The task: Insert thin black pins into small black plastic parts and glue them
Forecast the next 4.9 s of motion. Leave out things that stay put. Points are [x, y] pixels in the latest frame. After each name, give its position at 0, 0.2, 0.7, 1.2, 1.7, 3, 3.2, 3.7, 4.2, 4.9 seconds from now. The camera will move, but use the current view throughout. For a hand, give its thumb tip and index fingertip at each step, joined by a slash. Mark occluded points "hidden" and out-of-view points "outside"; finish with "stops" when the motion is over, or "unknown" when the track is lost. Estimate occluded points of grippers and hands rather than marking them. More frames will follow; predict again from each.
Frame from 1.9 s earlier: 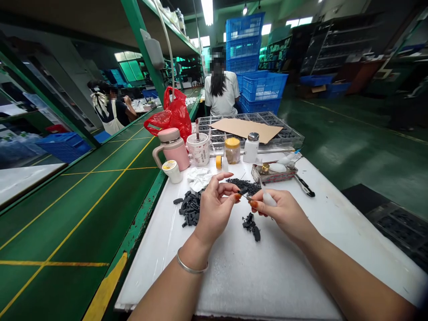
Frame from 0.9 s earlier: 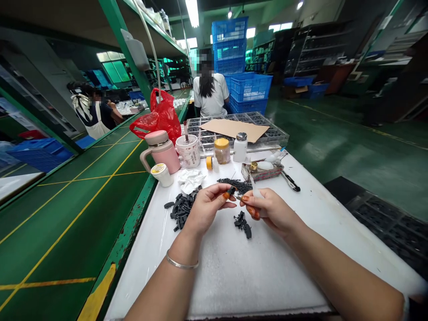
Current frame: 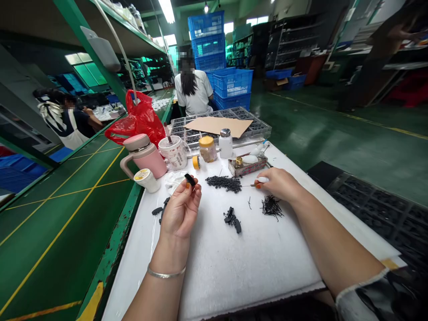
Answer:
white glue bottle with thin nozzle: [263, 180] [258, 182] [254, 193] [257, 184] [257, 190] [262, 177] [258, 175] [259, 177] [256, 181] [257, 181]
small curved black plastic part: [190, 180] [191, 180] [196, 185] [205, 187] [220, 193] [220, 188] [217, 189] [215, 191] stops
thin black pin: hidden hidden [247, 201] [241, 191] [229, 194] hidden hidden hidden hidden hidden
left hand: [192, 185]/[191, 178] [192, 186]/[192, 179] [200, 190]/[198, 183] [207, 192]/[206, 187] [222, 195]/[220, 192] [221, 193]/[218, 188] [219, 192]/[218, 188] [220, 194]/[219, 189] [221, 196]/[221, 192] [222, 196]/[222, 192]
right hand: [261, 185]/[256, 183] [257, 186]/[250, 184] [256, 198]/[251, 200] [244, 189]/[245, 191] [234, 193]/[236, 195] [251, 172]/[250, 164] [253, 166]/[248, 155] [249, 182]/[253, 174] [247, 183]/[250, 180] [248, 183]/[250, 180]

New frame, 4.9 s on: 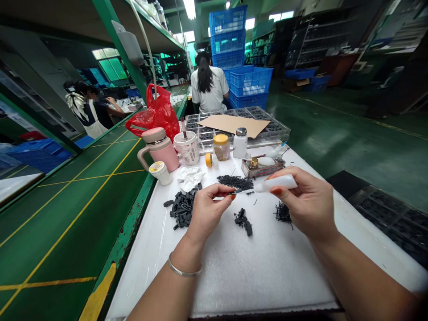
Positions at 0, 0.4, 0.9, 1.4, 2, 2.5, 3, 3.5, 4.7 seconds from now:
white glue bottle with thin nozzle: [278, 184] [278, 183] [289, 171] [258, 198] [272, 186] [280, 182] [269, 187] [266, 201] [266, 193]
small curved black plastic part: [231, 193] [232, 193] [233, 191] [240, 195] [252, 189] [259, 187] [251, 189] [245, 204] [245, 203]
tiny black plastic fitting: hidden hidden hidden hidden hidden hidden [239, 187] [237, 193] [238, 198]
left hand: [236, 196]/[235, 192] [236, 196]/[235, 192] [235, 195]/[235, 191] [239, 198]/[236, 195] [228, 190]/[225, 182] [235, 188]/[239, 189] [238, 188]/[238, 191] [237, 195]/[234, 191] [239, 198]/[236, 194]
right hand: [267, 185]/[269, 183] [267, 185]/[269, 183] [289, 168]/[283, 170] [246, 190]/[245, 196] [253, 188]/[256, 193] [261, 182]/[263, 191] [255, 188]/[258, 196] [248, 202]/[254, 210] [247, 200]/[258, 209]

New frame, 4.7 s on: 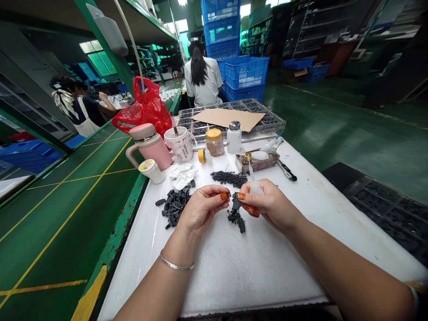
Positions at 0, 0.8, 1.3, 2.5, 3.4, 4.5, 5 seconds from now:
white glue bottle with thin nozzle: [256, 190] [255, 191] [255, 191] [255, 191] [254, 193] [264, 178] [259, 187]
small curved black plastic part: [235, 201] [236, 201] [235, 200] [234, 199] [235, 205] [226, 214] [226, 214]
small curved black plastic part: hidden hidden hidden hidden hidden [191, 183] [184, 176]
left hand: [229, 195]/[227, 191] [231, 197]/[228, 192] [231, 196]/[226, 190] [230, 194]/[227, 188] [234, 203]/[230, 198] [194, 184]/[196, 179] [184, 179]/[184, 171]
right hand: [237, 198]/[248, 207] [236, 198]/[248, 206] [235, 196]/[246, 205] [235, 196]/[244, 204] [237, 205]/[249, 208] [251, 183]/[261, 189] [261, 195]/[254, 195]

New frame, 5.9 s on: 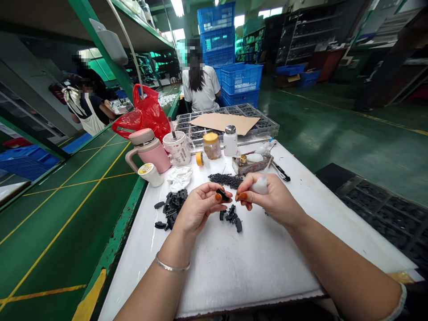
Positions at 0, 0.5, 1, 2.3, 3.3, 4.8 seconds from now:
white glue bottle with thin nozzle: [260, 185] [259, 199] [259, 213] [250, 188] [257, 179] [255, 181]
small curved black plastic part: [223, 194] [229, 202] [229, 201] [225, 200] [216, 195] [217, 197]
left hand: [224, 193]/[223, 190] [230, 201]/[230, 195] [232, 206]/[231, 198] [230, 204]/[224, 201] [222, 197]/[220, 196] [220, 199]/[221, 197]
right hand: [237, 195]/[239, 195] [235, 202]/[237, 203] [236, 202]/[237, 206] [229, 199]/[237, 196] [248, 180]/[251, 178] [244, 183]/[249, 182]

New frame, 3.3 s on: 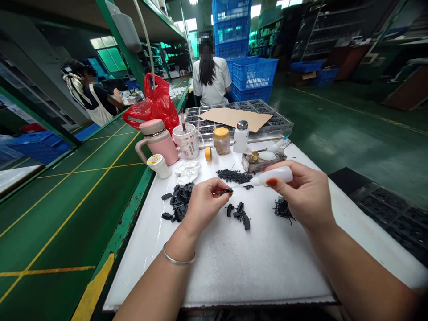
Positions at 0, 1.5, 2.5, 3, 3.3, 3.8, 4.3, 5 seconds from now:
white glue bottle with thin nozzle: [274, 177] [271, 179] [273, 177] [304, 160] [280, 188] [279, 192] [262, 183] [270, 177]
small curved black plastic part: [226, 191] [227, 193] [226, 193] [228, 189] [225, 186] [227, 188] [230, 191] [247, 183]
left hand: [233, 193]/[230, 192] [230, 195]/[231, 193] [230, 195]/[231, 193] [234, 193]/[229, 189] [229, 188]/[223, 185] [233, 192]/[227, 188] [237, 193]/[233, 190] [220, 177]/[212, 170]
right hand: [264, 178]/[267, 176] [259, 180]/[264, 179] [263, 178]/[266, 178] [283, 170]/[288, 158] [280, 201]/[279, 199] [282, 202]/[278, 203] [245, 186]/[243, 187] [249, 178]/[244, 177]

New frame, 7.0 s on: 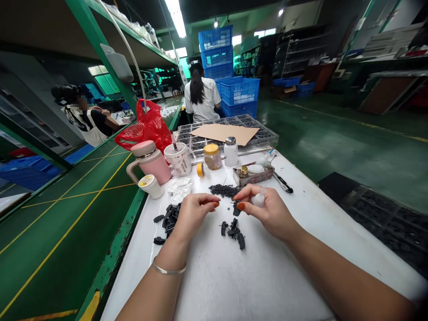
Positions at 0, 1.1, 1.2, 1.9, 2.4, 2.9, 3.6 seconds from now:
tiny black plastic fitting: [219, 202] [223, 204] [225, 206] [222, 204] [226, 209] stops
left hand: [217, 203]/[221, 200] [225, 205]/[223, 201] [226, 205]/[224, 202] [225, 205]/[221, 202] [227, 208]/[224, 205] [227, 210]/[223, 204] [229, 211]/[222, 205]
right hand: [236, 203]/[237, 202] [235, 207]/[236, 206] [235, 208]/[235, 207] [234, 208]/[236, 206] [235, 212]/[235, 209] stops

